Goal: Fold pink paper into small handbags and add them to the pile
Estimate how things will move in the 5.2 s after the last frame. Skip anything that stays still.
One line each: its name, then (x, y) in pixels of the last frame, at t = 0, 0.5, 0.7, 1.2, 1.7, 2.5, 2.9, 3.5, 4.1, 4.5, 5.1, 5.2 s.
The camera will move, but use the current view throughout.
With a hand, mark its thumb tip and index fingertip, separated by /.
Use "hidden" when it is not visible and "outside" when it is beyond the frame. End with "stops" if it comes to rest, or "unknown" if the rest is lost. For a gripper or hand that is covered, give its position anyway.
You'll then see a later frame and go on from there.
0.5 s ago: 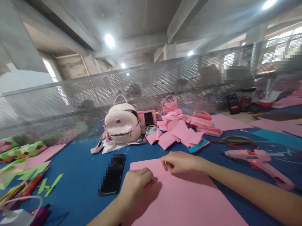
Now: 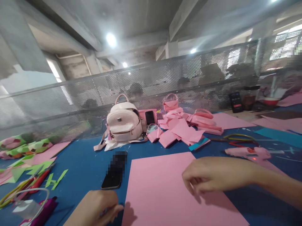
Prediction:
pink paper sheet: (172, 190) (172, 190) (172, 191) (173, 187) (173, 173) (174, 158) (174, 165) (181, 188) (171, 181) (169, 176) (167, 179) (167, 180)
left hand: (120, 204)/(116, 219) (131, 172)/(137, 158) (138, 173)/(139, 157) (138, 157)/(134, 157) (143, 153)/(142, 150) (148, 156)/(148, 161) (156, 181)/(162, 182) (140, 167)/(153, 154) (158, 178)/(163, 163) (154, 178)/(162, 171) (152, 180)/(163, 172) (151, 180)/(163, 172)
right hand: (201, 186)/(197, 197) (175, 170)/(168, 160) (173, 169)/(168, 157) (169, 163)/(164, 154) (168, 143)/(175, 146) (189, 137)/(191, 144) (183, 141)/(179, 139) (174, 162)/(165, 162) (173, 178)/(165, 160) (176, 180)/(167, 161) stops

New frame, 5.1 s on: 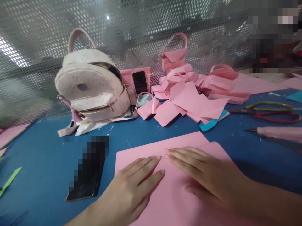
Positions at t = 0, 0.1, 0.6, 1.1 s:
pink paper sheet: (176, 198) (176, 200) (180, 208) (179, 212)
left hand: (147, 187)/(165, 173) (146, 186)/(164, 172) (146, 178)/(161, 172) (149, 186)/(163, 178)

